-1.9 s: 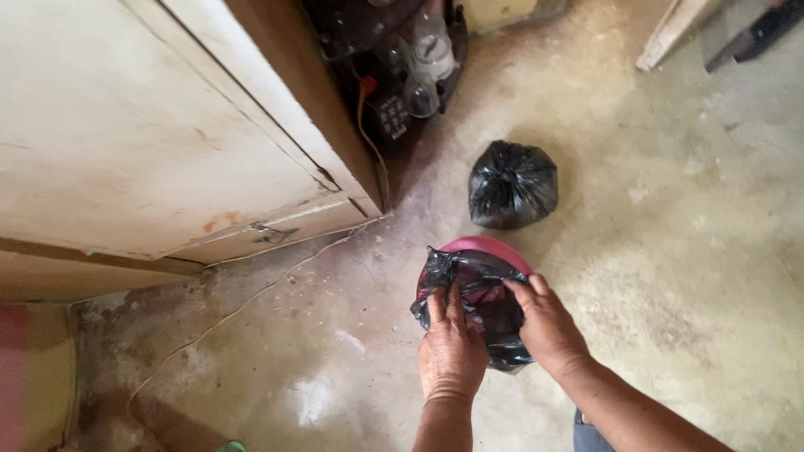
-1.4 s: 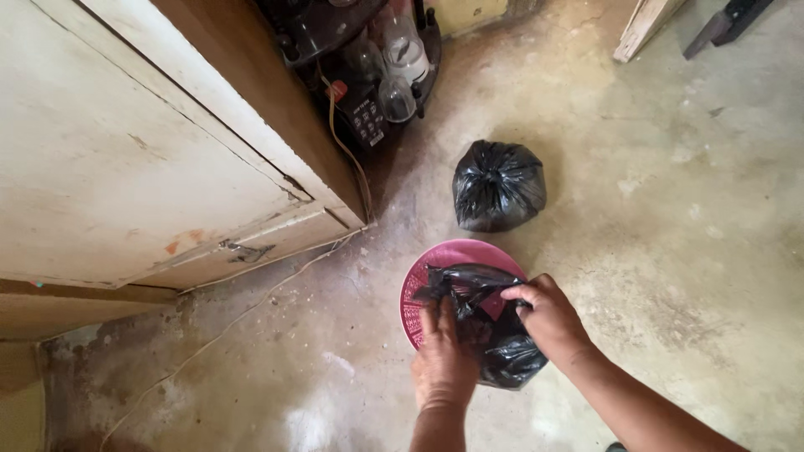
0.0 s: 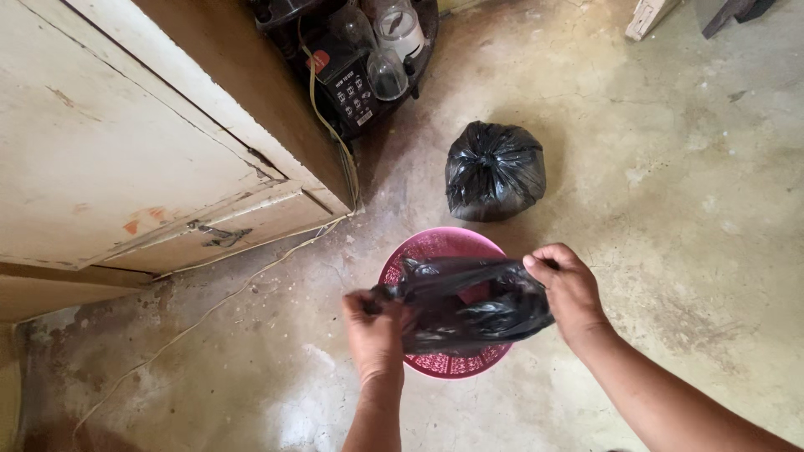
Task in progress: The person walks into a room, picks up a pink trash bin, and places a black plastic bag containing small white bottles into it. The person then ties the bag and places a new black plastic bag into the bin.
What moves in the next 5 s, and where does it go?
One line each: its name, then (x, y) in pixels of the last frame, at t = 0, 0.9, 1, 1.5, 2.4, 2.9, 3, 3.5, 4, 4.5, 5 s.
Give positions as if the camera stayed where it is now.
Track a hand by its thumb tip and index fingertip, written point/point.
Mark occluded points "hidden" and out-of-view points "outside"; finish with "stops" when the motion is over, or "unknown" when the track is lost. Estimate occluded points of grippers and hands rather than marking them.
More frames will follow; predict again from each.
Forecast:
empty black plastic bag: (462, 305) (463, 317) (468, 311) (468, 310) (455, 280) (455, 273) (458, 273) (463, 279) (440, 252) (429, 237) (430, 233)
pink plastic trash bin: (451, 301) (451, 301) (451, 301) (451, 301) (451, 301) (451, 301) (451, 301) (451, 301) (445, 261) (432, 242) (430, 238)
left hand: (398, 299)/(376, 297) (357, 296)/(366, 283) (390, 288)/(390, 284) (398, 296)/(389, 296) (394, 266)/(395, 245) (392, 272)/(391, 251) (392, 272)/(390, 251) (385, 258)/(386, 265) (372, 272)/(374, 275) (414, 279)/(389, 234) (446, 309)/(423, 274)
right hand: (526, 259)/(531, 262) (522, 259)/(523, 264) (525, 251)/(528, 251) (492, 268)/(502, 265) (497, 233)/(480, 223) (487, 222)/(474, 212) (488, 217)/(476, 211) (506, 232)/(496, 222) (498, 211)/(509, 203) (495, 217)/(498, 220) (489, 224)/(506, 232)

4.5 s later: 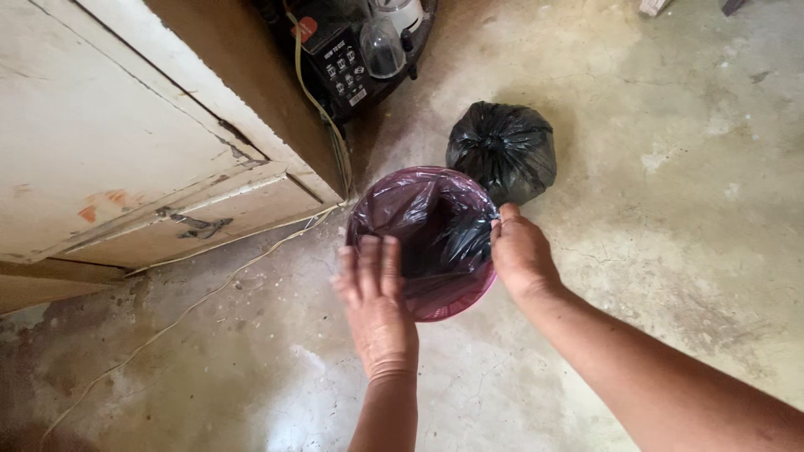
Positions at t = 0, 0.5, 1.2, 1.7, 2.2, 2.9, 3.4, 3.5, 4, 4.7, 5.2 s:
empty black plastic bag: (425, 239) (426, 235) (416, 239) (412, 238) (415, 240) (418, 240) (416, 259) (424, 272) (437, 312) (433, 318) (435, 325)
pink plastic trash bin: (425, 245) (421, 240) (414, 245) (413, 240) (414, 242) (418, 238) (419, 259) (428, 272) (442, 314) (435, 313) (436, 331)
left hand: (407, 285)/(380, 235) (443, 318)/(418, 279) (462, 313)/(454, 292) (441, 314)/(437, 306) (371, 319)/(378, 318) (369, 318)/(353, 305) (478, 321)/(476, 306) (497, 330)/(495, 315) (430, 250)/(412, 226) (431, 247)/(405, 236) (380, 227)/(376, 222)
right hand: (497, 218)/(500, 221) (491, 226)/(509, 234) (471, 259)/(483, 272) (496, 277)/(488, 282) (484, 282)/(475, 287) (506, 268)/(499, 271) (505, 254)/(503, 238) (499, 252)/(502, 234) (508, 273)/(497, 241) (500, 275)/(486, 238) (452, 258)/(452, 224)

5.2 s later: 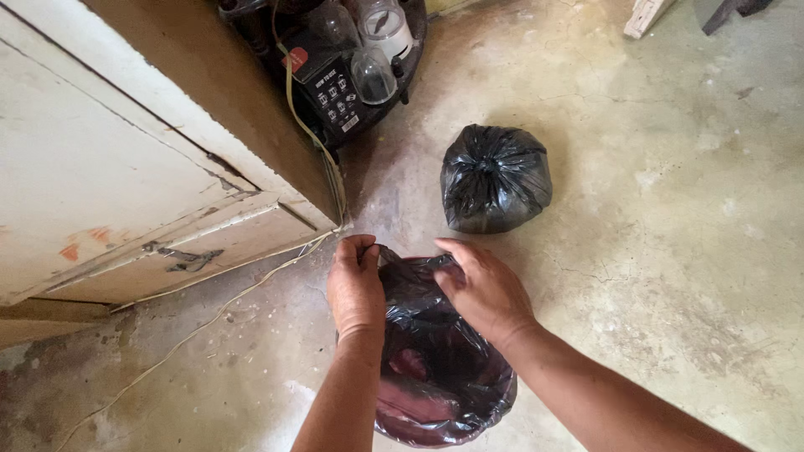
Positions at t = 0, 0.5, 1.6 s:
empty black plastic bag: (430, 347) (429, 334) (438, 316)
pink plastic trash bin: (430, 354) (425, 332) (425, 332)
left hand: (373, 249)/(369, 243) (344, 268)/(338, 258) (368, 291)/(366, 273)
right hand: (445, 277)/(444, 244) (469, 232)/(470, 235) (491, 250)/(464, 222)

